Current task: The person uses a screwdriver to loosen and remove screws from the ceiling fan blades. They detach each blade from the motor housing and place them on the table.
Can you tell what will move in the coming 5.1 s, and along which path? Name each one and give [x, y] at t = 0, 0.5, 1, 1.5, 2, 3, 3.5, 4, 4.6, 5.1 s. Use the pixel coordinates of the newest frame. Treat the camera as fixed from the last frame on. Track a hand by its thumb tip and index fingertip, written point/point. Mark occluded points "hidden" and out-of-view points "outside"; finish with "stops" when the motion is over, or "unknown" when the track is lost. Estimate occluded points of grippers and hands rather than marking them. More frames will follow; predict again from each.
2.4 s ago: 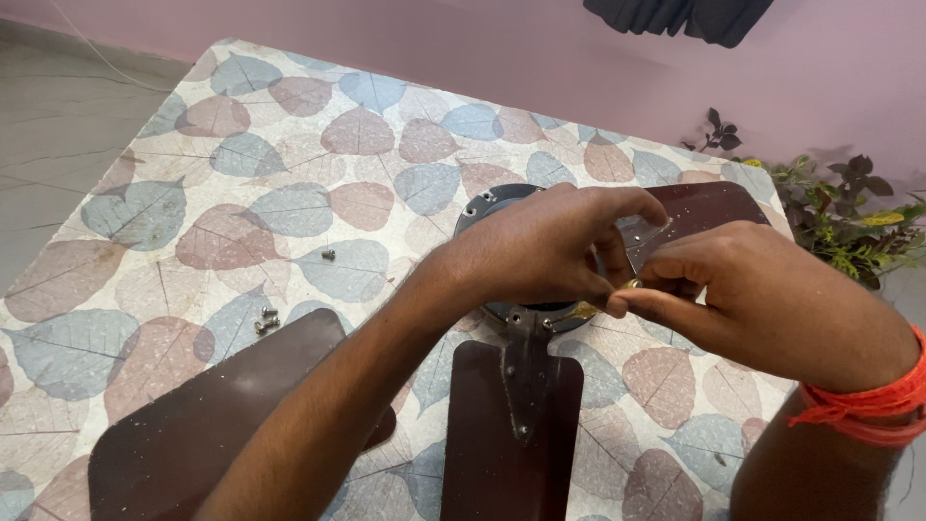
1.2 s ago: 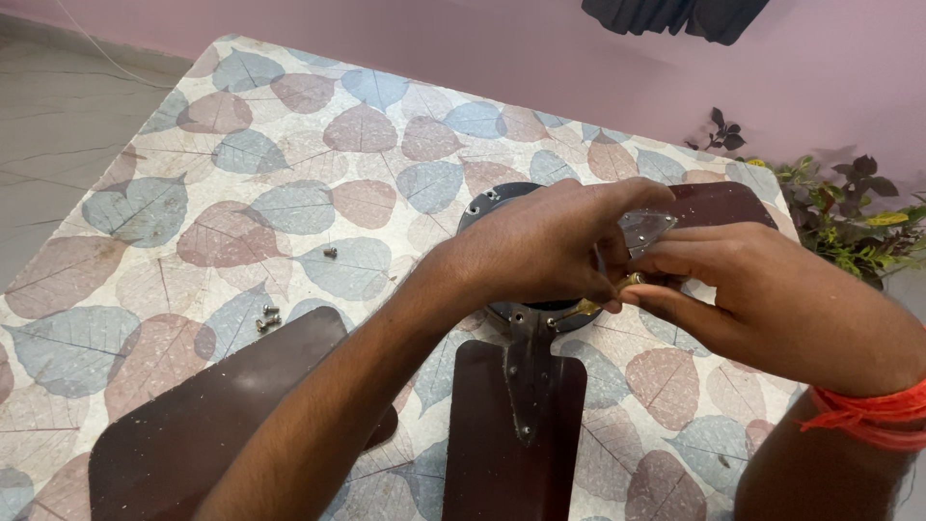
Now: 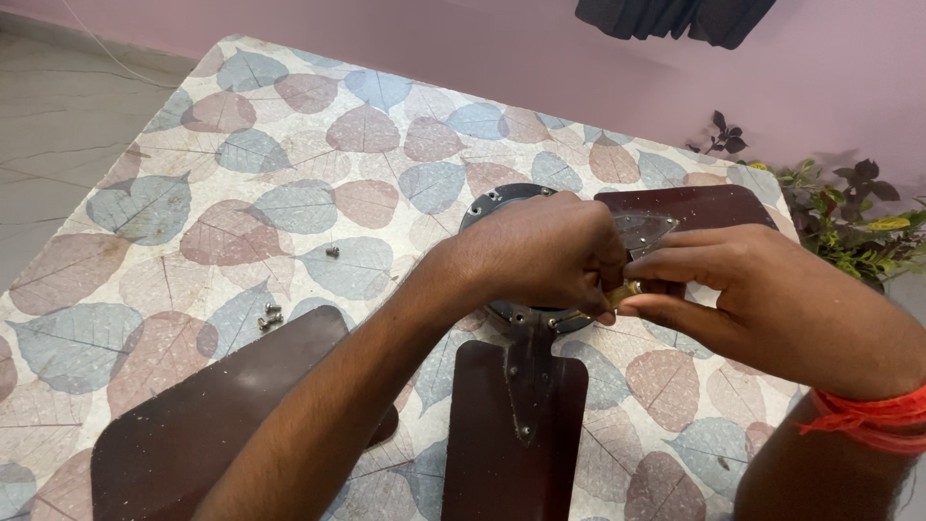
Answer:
right hand: [622, 323]/[623, 293] [620, 314]/[636, 294] [622, 308]/[650, 302] [629, 291]/[659, 306] [635, 296]/[661, 307] [622, 310]/[649, 308] [626, 310]/[639, 297] [624, 332]/[623, 304] [623, 325]/[667, 312] [618, 313]/[654, 309]

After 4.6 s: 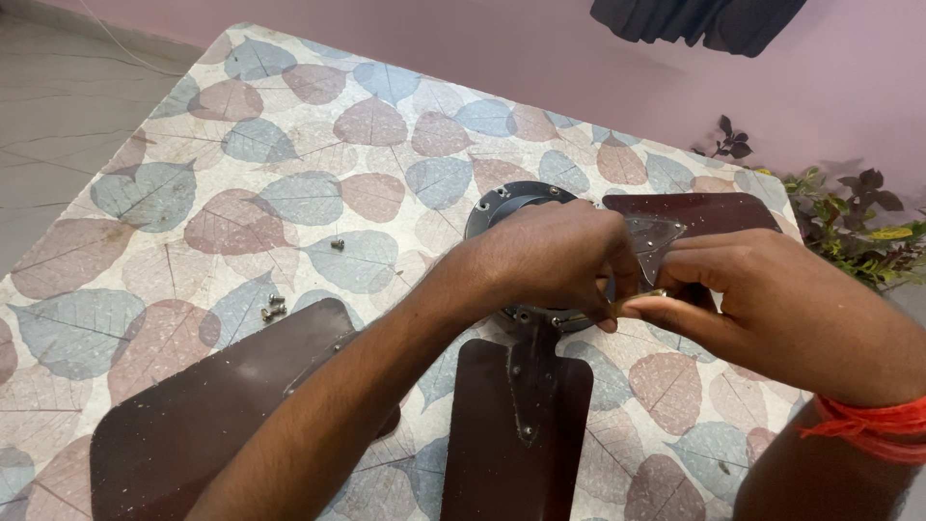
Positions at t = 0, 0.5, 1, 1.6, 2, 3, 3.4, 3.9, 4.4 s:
yellow-handled screwdriver: [616, 307] [616, 307] [603, 308] [604, 305] [604, 316] [596, 319] [594, 322] stops
left hand: [609, 333]/[628, 304] [611, 334]/[622, 304] [600, 314]/[612, 302] [602, 309]/[611, 292] [598, 313]/[613, 302] [621, 324]/[641, 294] [615, 332]/[633, 307] [612, 347]/[629, 318] [601, 337]/[641, 322]
right hand: [630, 327]/[674, 315] [625, 314]/[661, 312] [604, 315]/[648, 313] [604, 321]/[613, 319] [576, 330]/[588, 333] [565, 335]/[574, 340] [566, 336]/[573, 339] stops

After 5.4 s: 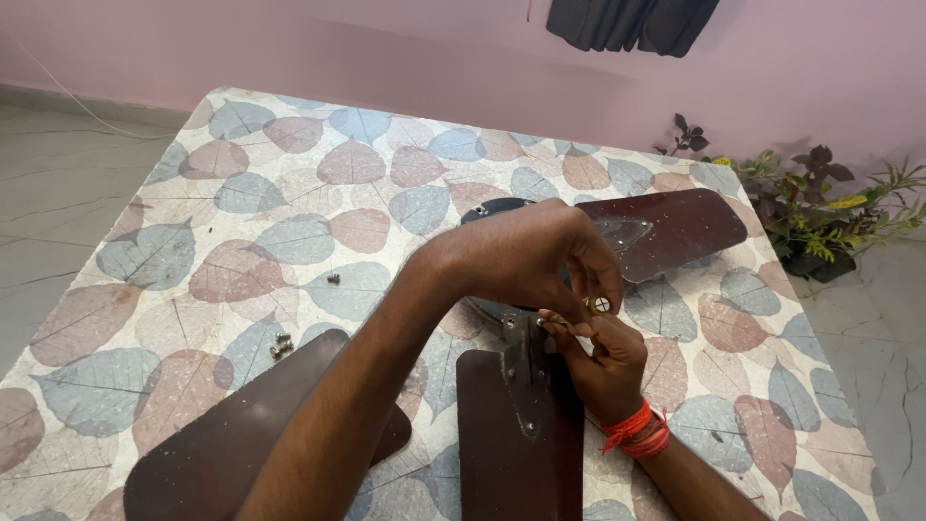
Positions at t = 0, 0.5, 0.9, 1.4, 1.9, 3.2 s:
left hand: [585, 333]/[608, 306] [583, 333]/[601, 307] [587, 329]/[600, 307] [591, 336]/[595, 302] [588, 335]/[600, 303] [604, 309]/[608, 294]
right hand: [551, 329]/[555, 329] [550, 330]/[555, 325] [547, 329]/[555, 322] [547, 325]/[558, 322] [550, 325]/[554, 315] [535, 331]/[541, 316]

